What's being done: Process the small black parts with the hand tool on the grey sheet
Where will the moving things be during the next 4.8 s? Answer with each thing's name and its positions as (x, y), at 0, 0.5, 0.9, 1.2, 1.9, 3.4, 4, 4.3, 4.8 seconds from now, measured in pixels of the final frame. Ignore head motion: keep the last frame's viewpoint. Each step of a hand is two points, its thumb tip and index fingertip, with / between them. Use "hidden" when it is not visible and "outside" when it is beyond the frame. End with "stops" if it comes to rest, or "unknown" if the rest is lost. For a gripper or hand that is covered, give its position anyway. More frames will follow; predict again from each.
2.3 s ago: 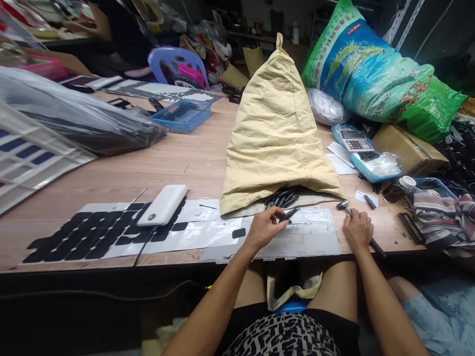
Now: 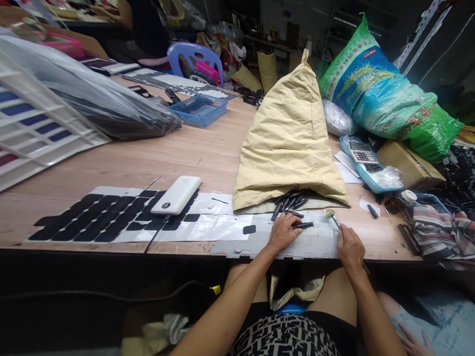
small black part: (303, 225) (305, 244) hidden hidden hidden hidden hidden hidden hidden
small black part: (295, 215) (295, 215) (295, 215) (296, 216) (302, 227) (305, 258) hidden hidden hidden
small black part: (276, 211) (276, 211) (276, 211) (276, 211) (276, 211) (276, 211) (277, 211) (288, 220) (301, 222)
left hand: (300, 229)/(301, 223) (301, 246)/(304, 241) (299, 287)/(303, 271) (292, 222)/(294, 213) (302, 231)/(301, 226) (303, 259)/(304, 253) (279, 214)/(275, 209) (288, 224)/(286, 220) (301, 223)/(301, 219)

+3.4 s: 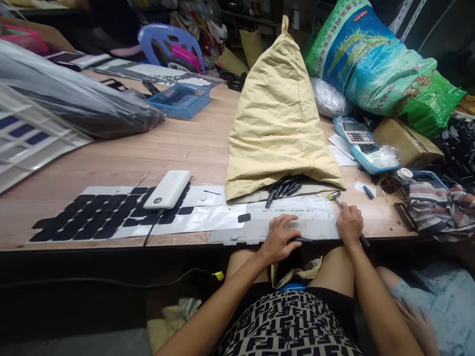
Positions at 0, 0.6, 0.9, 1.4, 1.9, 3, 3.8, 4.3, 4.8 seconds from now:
small hammer: (348, 218) (349, 217) (349, 216) (344, 214) (319, 218) (345, 212) stops
small black part: (270, 199) (271, 197) (283, 205) (297, 206) (298, 205) (301, 242) hidden hidden hidden
small black part: hidden hidden hidden hidden hidden hidden (295, 188) (295, 188) (304, 203)
left hand: (300, 240)/(300, 235) (273, 200)/(269, 195) (283, 208)/(281, 205) (297, 207)/(296, 203) (297, 206)/(297, 203) (298, 244)/(299, 238) (296, 194)/(295, 192) (294, 192)/(293, 189) (305, 208)/(303, 203)
right hand: (344, 210)/(343, 203) (345, 211)/(344, 204) (344, 211)/(343, 204) (342, 211)/(340, 203) (318, 216)/(313, 208) (339, 207)/(338, 200) stops

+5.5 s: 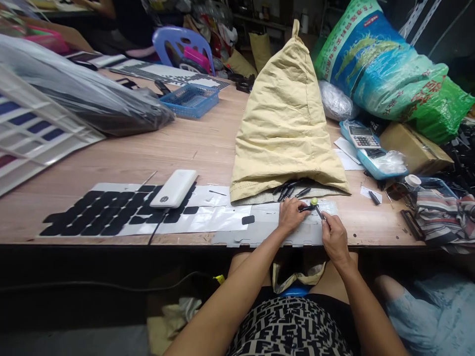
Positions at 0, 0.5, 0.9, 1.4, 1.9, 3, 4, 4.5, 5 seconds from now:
small hammer: (327, 224) (342, 218) (350, 222) (350, 224) (350, 224) (325, 222) (347, 218) stops
small black part: (307, 208) (309, 208) (310, 210) (306, 260) hidden hidden hidden hidden hidden
small black part: (303, 193) (303, 193) (303, 193) (303, 193) (304, 192) (303, 207) (303, 244) hidden hidden
left hand: (309, 211)/(307, 208) (309, 211)/(308, 208) (307, 209)/(308, 208) (303, 263)/(304, 256) (305, 195)/(303, 193) (304, 209)/(303, 207) (308, 248)/(309, 242) (304, 216)/(303, 211) (303, 197)/(301, 194)
right hand: (325, 221)/(320, 212) (339, 216)/(337, 208) (345, 215)/(344, 208) (346, 215)/(345, 209) (345, 215)/(345, 209) (323, 218)/(319, 210) (341, 210)/(340, 203) stops

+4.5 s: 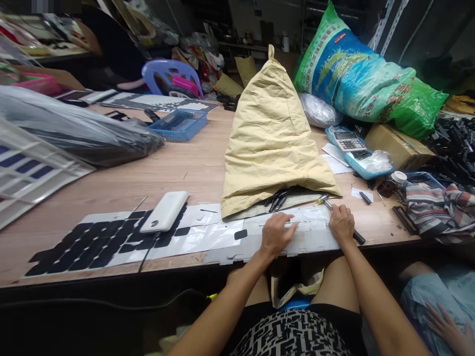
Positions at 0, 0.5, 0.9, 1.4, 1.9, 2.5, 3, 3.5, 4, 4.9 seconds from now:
small hammer: (341, 220) (342, 221) (342, 220) (321, 228) (320, 227) (342, 223) (343, 222) (344, 222) (343, 224) (316, 231)
small black part: hidden (294, 201) (301, 214) (299, 213) (298, 214) (306, 229) hidden hidden hidden hidden
small black part: hidden hidden hidden hidden hidden hidden hidden (282, 202) (295, 215) (293, 215)
left hand: (295, 223)/(294, 218) (293, 204)/(292, 201) (298, 218)/(298, 214) (299, 216)/(299, 213) (299, 216)/(299, 212) (302, 235)/(303, 229) (301, 257)/(301, 246) (281, 206)/(282, 205) (297, 217)/(296, 214) (297, 217)/(297, 214)
right hand: (334, 212)/(332, 206) (333, 213)/(332, 207) (334, 212)/(332, 206) (318, 224)/(314, 217) (317, 224)/(312, 217) (335, 215)/(333, 208) (336, 216)/(334, 209) (335, 216)/(334, 210) (336, 216)/(333, 209) (313, 226)/(308, 220)

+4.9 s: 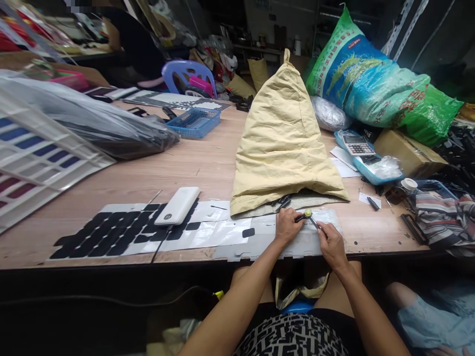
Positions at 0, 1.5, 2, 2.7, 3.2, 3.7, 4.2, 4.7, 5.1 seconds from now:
small hammer: (323, 234) (348, 226) (348, 224) (335, 224) (320, 229) (347, 221) stops
small black part: (284, 203) (284, 203) (286, 204) (302, 216) (300, 214) (302, 215) (304, 256) hidden hidden
left hand: (305, 219)/(305, 216) (311, 264)/(312, 254) (286, 207)/(285, 205) (303, 219)/(302, 216) (304, 218)/(302, 215) (303, 218)/(302, 216) (306, 261)/(306, 254) (303, 244)/(302, 239) (289, 198)/(286, 195)
right hand: (321, 229)/(316, 222) (339, 218)/(338, 213) (339, 219)/(338, 214) (333, 219)/(328, 211) (318, 227)/(313, 218) (341, 213)/(338, 207) stops

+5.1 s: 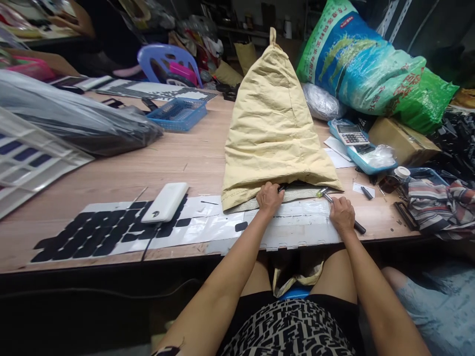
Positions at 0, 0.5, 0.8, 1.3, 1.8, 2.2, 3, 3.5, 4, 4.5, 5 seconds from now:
small hammer: (341, 211) (342, 212) (339, 210) (319, 220) (333, 213) (341, 215) (342, 214) (341, 213) (339, 214) (320, 221) (330, 216)
small black part: (281, 188) (296, 208) (296, 207) (295, 206) (295, 207) (297, 213) hidden hidden hidden hidden hidden
small black part: hidden hidden hidden hidden hidden hidden (274, 191) (285, 203) (298, 208) stops
left hand: (282, 190)/(279, 187) (295, 211)/(294, 207) (296, 210)/(296, 206) (297, 210)/(296, 206) (296, 210)/(296, 206) (298, 217)/(298, 212) (277, 193)/(273, 189) (284, 206)/(282, 206) (297, 212)/(296, 205) stops
right hand: (333, 205)/(332, 200) (333, 205)/(332, 200) (333, 204)/(330, 197) (315, 216)/(311, 210) (329, 209)/(325, 202) (333, 207)/(331, 202) (333, 208)/(332, 202) (333, 208)/(331, 203) (333, 208)/(330, 202) (316, 218)/(312, 211) (326, 212)/(323, 206)

